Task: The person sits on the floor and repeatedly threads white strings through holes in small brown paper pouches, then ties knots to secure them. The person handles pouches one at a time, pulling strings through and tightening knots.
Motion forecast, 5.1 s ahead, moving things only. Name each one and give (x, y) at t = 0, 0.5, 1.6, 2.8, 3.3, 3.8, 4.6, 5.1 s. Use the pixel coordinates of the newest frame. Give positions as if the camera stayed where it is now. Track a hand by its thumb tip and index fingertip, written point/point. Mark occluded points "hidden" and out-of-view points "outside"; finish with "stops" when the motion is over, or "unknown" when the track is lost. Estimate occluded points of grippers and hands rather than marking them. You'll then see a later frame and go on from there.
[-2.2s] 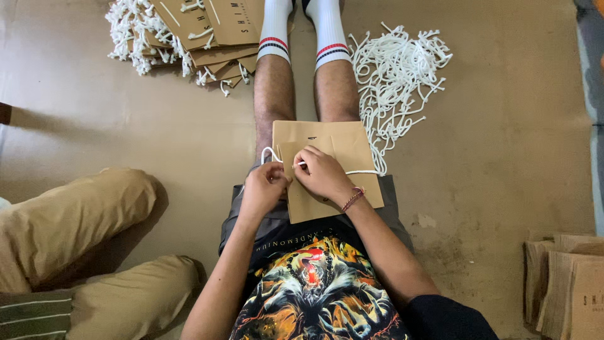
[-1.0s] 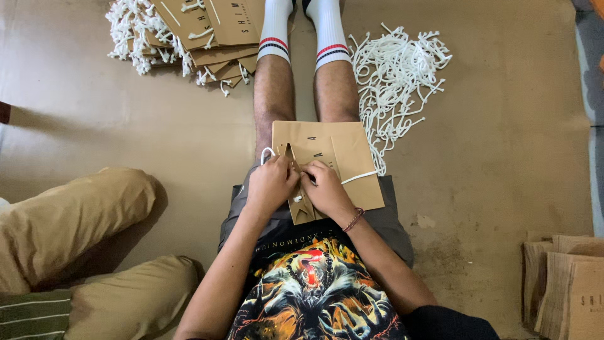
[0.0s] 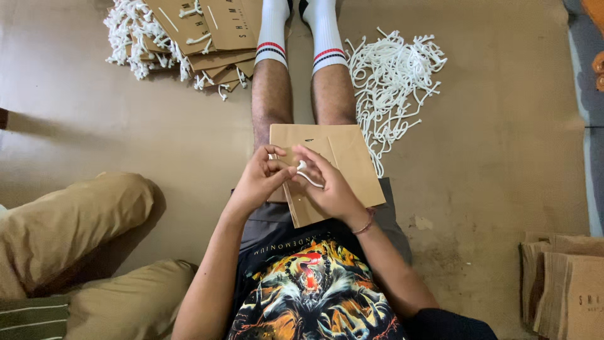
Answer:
brown paper pouch: (332, 181) (329, 178) (326, 183) (317, 171) (320, 165) (321, 165) stops
white string: (305, 174) (302, 170) (302, 169) (344, 152) (307, 162) (305, 164) (304, 162) (300, 166)
left hand: (295, 172)/(286, 152) (293, 163)/(290, 159) (306, 175)/(306, 168) (281, 175)/(273, 156) (311, 184)/(306, 168) (294, 185)/(286, 163) (283, 187)/(284, 183) (290, 189)/(289, 188)
right hand: (294, 181)/(297, 144) (303, 173)/(294, 174) (310, 166)/(308, 166) (378, 155)/(382, 144) (303, 181)/(303, 176) (294, 185)/(295, 182) (294, 187)/(295, 185) (295, 189)/(292, 190)

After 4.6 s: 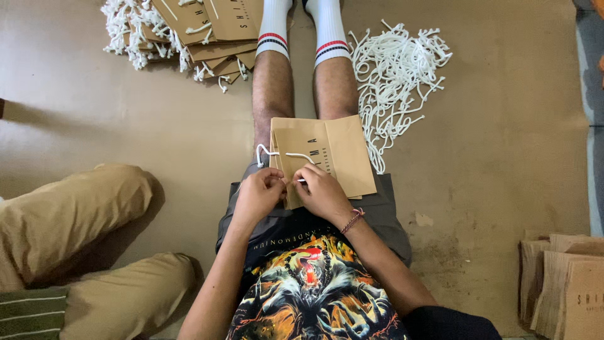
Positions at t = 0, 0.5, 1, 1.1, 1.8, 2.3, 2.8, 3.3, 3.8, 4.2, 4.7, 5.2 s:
brown paper pouch: (324, 161) (321, 157) (324, 147) (321, 148) (318, 150) (323, 148) (324, 147) (318, 157) (313, 159) (284, 137) (313, 153) (316, 153)
white string: (306, 159) (302, 163) (291, 166) (283, 175) (289, 172) (295, 170) (303, 171) (298, 168) (277, 195) (263, 192) (282, 192) (287, 203)
left hand: (284, 183)/(285, 179) (291, 185)/(290, 184) (254, 169)/(253, 171) (281, 167)/(289, 159) (296, 175)/(296, 161) (307, 173)/(302, 174) (314, 178)/(310, 172) (303, 169)/(300, 166) (279, 166)/(278, 162) (257, 159)/(253, 158) (236, 146)/(234, 147) (287, 189)/(288, 187)
right hand: (295, 183)/(296, 182) (296, 186)/(293, 187) (298, 193)/(292, 179) (293, 188)/(289, 173) (317, 169)/(308, 166) (305, 174)/(302, 171) (315, 174)/(314, 171) (298, 182)/(297, 168) (296, 188)/(292, 176) (305, 185)/(292, 176) (302, 186)/(294, 181) (295, 190)/(296, 187)

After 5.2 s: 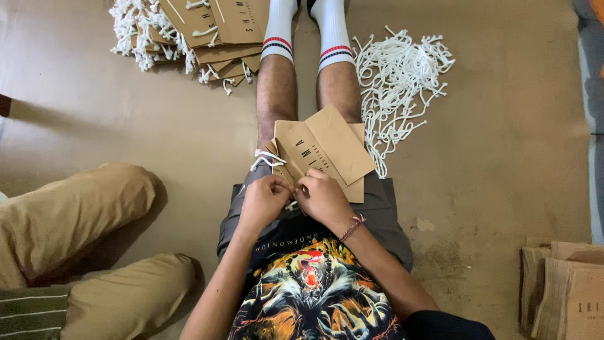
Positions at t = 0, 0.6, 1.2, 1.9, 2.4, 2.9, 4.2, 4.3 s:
brown paper pouch: (321, 155) (321, 160) (241, 11) stops
brown paper pouch: (352, 191) (352, 191) (352, 191) (320, 163) (334, 178) (339, 184) stops
white string: (292, 203) (291, 161) (216, 5) stops
white string: hidden hidden hidden (391, 148) (387, 141) (319, 176) (359, 164) (359, 162)
left hand: (290, 192)/(291, 189) (284, 187)/(276, 167) (266, 141)/(246, 130) (286, 169)/(284, 155) (293, 182)/(285, 170) (310, 187)/(309, 176) (298, 184)/(292, 176) (295, 183)/(292, 174)
right hand: (298, 192)/(299, 190) (308, 196)/(305, 193) (391, 157)/(394, 155) (402, 153)/(400, 137) (380, 143)/(381, 142) (329, 178)/(328, 172) (306, 178)/(305, 177) (309, 175)/(308, 173)

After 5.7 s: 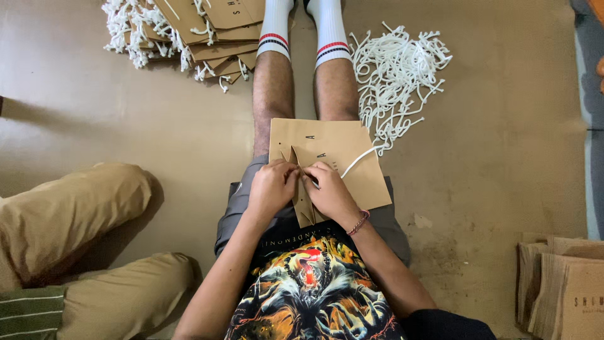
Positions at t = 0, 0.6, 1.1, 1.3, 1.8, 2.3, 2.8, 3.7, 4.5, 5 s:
brown paper pouch: (338, 176) (341, 177) (341, 176) (342, 177) (340, 180) (338, 179) (339, 178) (327, 176) (327, 159) (327, 158)
white string: (355, 162) (358, 163) (358, 167) (275, 168) (294, 194) (299, 179) (300, 180) (299, 188) (306, 155) (308, 165)
left hand: (297, 173)/(298, 171) (298, 178)/(294, 177) (292, 176)/(288, 178) (250, 167)/(250, 162) (294, 181)/(295, 158) (306, 174)/(305, 169) (304, 170)/(306, 167) (286, 189)/(285, 170) (313, 175)/(310, 161) (300, 178)/(290, 162)
right hand: (303, 177)/(299, 173) (309, 176)/(303, 174) (307, 180)/(302, 172) (303, 180)/(301, 171) (306, 177)/(302, 171) (305, 175)/(297, 167) (311, 167)/(310, 162) (298, 176)/(295, 172) (303, 173)/(301, 170) (299, 180)/(300, 174)

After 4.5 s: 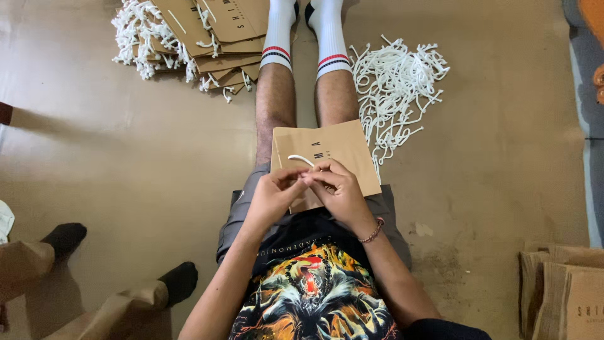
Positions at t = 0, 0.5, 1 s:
left hand: (313, 182)/(310, 168) (301, 185)/(290, 169) (281, 183)/(278, 174)

